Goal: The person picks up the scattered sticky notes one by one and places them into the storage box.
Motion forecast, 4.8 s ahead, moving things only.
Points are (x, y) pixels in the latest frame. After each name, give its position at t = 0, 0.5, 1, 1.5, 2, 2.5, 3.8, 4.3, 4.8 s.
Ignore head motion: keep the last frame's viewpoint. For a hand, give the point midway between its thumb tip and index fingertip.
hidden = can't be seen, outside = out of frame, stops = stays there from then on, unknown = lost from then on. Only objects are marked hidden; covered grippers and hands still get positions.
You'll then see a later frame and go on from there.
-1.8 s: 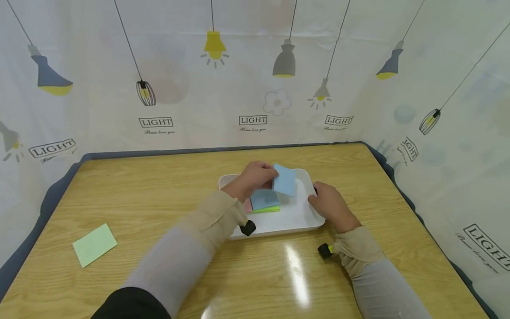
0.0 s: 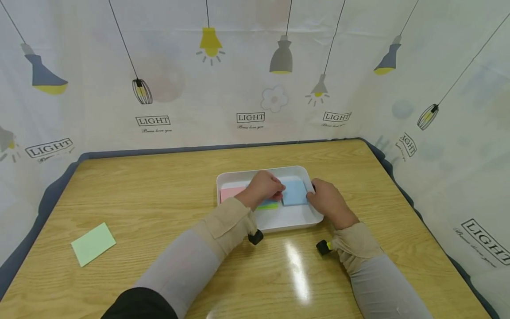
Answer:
light green sticky note pad: (93, 244) (93, 244) (93, 244) (93, 244) (93, 244) (90, 242) (96, 246) (114, 243) (143, 222)
left hand: (283, 187) (275, 185) (248, 181) (190, 186) (139, 194) (112, 219) (113, 233) (132, 228) (153, 211)

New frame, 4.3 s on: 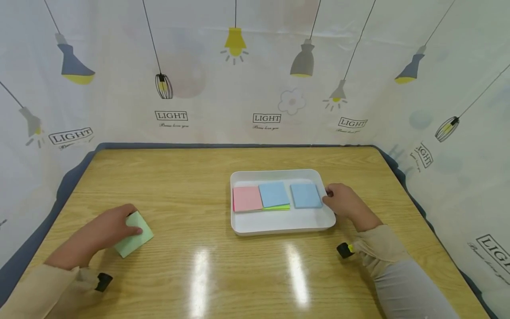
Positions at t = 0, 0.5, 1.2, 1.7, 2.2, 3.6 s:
light green sticky note pad: (131, 234) (163, 216) (229, 196) (263, 193) (286, 190) hidden
left hand: (148, 220) (170, 205) (233, 183) (261, 181) (281, 180) unknown

